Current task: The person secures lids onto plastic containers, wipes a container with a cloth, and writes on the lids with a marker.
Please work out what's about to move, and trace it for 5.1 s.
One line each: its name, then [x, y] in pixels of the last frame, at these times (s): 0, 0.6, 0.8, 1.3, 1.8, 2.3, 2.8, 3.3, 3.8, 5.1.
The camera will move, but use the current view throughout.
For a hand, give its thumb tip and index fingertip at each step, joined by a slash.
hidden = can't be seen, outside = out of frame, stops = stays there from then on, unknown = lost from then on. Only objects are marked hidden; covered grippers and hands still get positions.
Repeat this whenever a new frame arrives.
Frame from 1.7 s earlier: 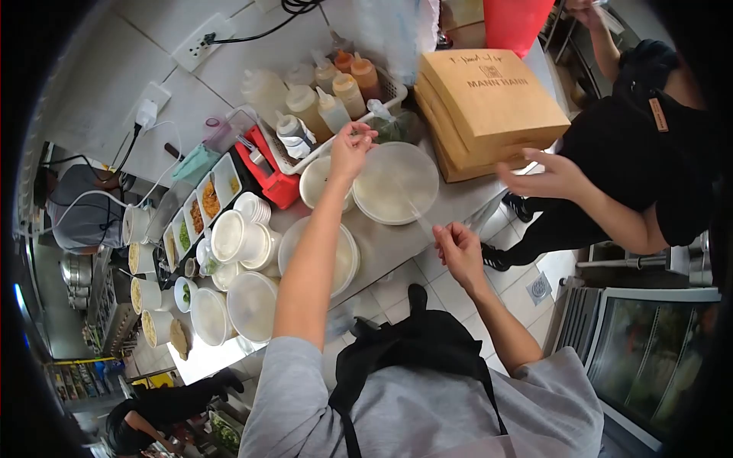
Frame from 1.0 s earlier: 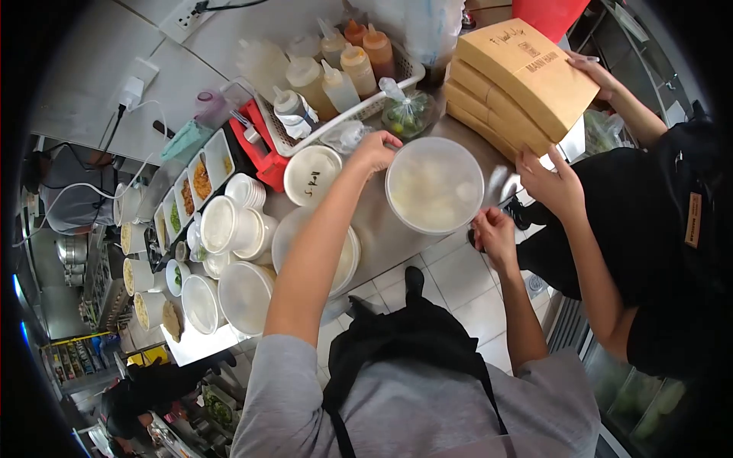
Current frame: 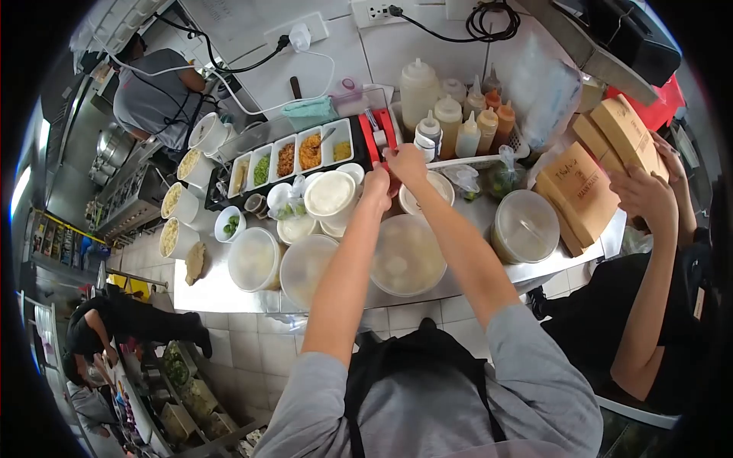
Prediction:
clear lidded plastic soup container: [407, 254] [407, 254] [407, 254] [407, 254] [407, 254] [433, 261] [449, 255] stops
left hand: [373, 160]/[393, 169] [389, 175]/[397, 175] [386, 176]/[392, 173] [381, 170]/[369, 157] [375, 227]/[361, 211] [393, 241]/[383, 228] [387, 224]/[390, 218] [376, 164]/[396, 177] [385, 174]/[393, 176] [413, 229]/[399, 219]
right hand: [384, 149]/[394, 159] [409, 291]/[406, 307] [414, 289]/[414, 300] [449, 289]/[448, 289] [467, 285]/[465, 292] [471, 273]/[472, 276] [406, 187]/[407, 188] [410, 219]/[408, 239] [408, 289]/[406, 302] [475, 287]/[475, 291]

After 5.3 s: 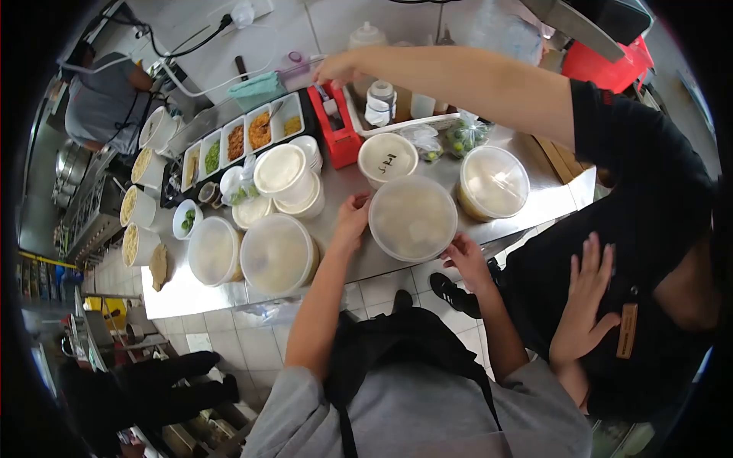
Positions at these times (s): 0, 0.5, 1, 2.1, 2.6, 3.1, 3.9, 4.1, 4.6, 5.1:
clear lidded plastic soup container: [277, 254] [277, 254] [277, 254] [277, 254] [277, 254] [277, 254] [310, 251] stops
left hand: [373, 194]/[363, 189] [329, 167]/[342, 170] [324, 129]/[351, 141] [236, 203]/[214, 184] [240, 251]/[217, 248] [249, 252]/[229, 245] [255, 261]/[270, 245] [260, 229]/[266, 207] [327, 135]/[348, 142] [348, 150]/[352, 146]
right hand: [445, 245]/[440, 249] [413, 220]/[418, 205] [345, 134]/[353, 144] [324, 309]/[326, 293] [331, 259]/[337, 252] [341, 262]/[352, 268] [345, 261]/[357, 235] [355, 186]/[360, 186] [362, 164]/[367, 175] [388, 265]/[385, 277]

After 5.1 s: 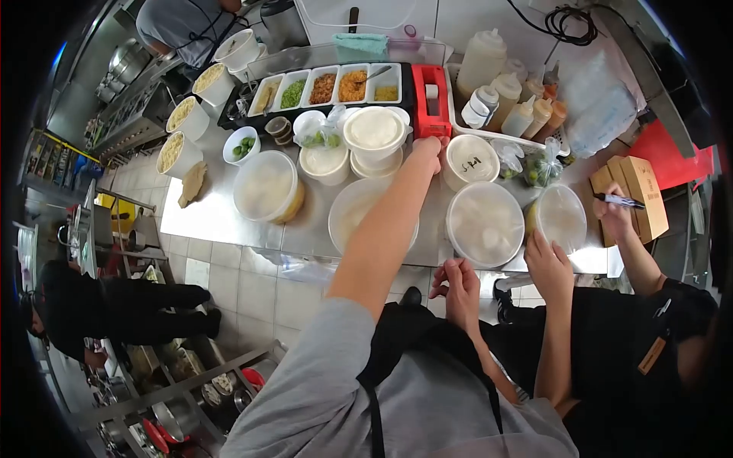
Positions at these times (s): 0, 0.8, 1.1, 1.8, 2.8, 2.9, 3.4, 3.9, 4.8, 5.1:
clear lidded plastic soup container: [372, 220] [372, 220] [372, 220] [382, 233] [389, 219] stops
left hand: [437, 139]/[442, 136] [349, 162]/[347, 155] [342, 166]/[341, 160] [352, 198]/[351, 189] [429, 127]/[443, 138] [434, 120]/[446, 134] [435, 122]/[441, 134] [447, 133]/[449, 134] [248, 160]/[254, 159] [254, 175]/[262, 166]
right hand: [454, 261]/[445, 271] [399, 285]/[398, 297] [411, 278]/[418, 293] [415, 262]/[410, 273] [436, 110]/[448, 117] [438, 108]/[449, 112] [458, 242]/[448, 250] [447, 244]/[440, 251] [286, 208]/[295, 218] [297, 215]/[302, 223]

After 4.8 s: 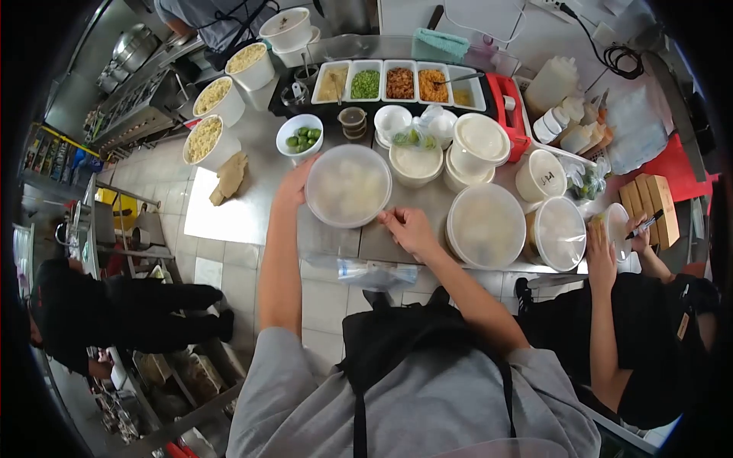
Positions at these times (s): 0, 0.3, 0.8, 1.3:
clear lidded plastic soup container: [348, 185] [346, 187] [364, 184] [364, 184]
left hand: [317, 153]/[323, 153] [322, 172]/[327, 161] [407, 182]/[386, 150] [520, 135]/[522, 150]
right hand: [379, 213]/[384, 223] [385, 220]/[389, 229] [523, 123]/[528, 130] [564, 229]/[555, 244]

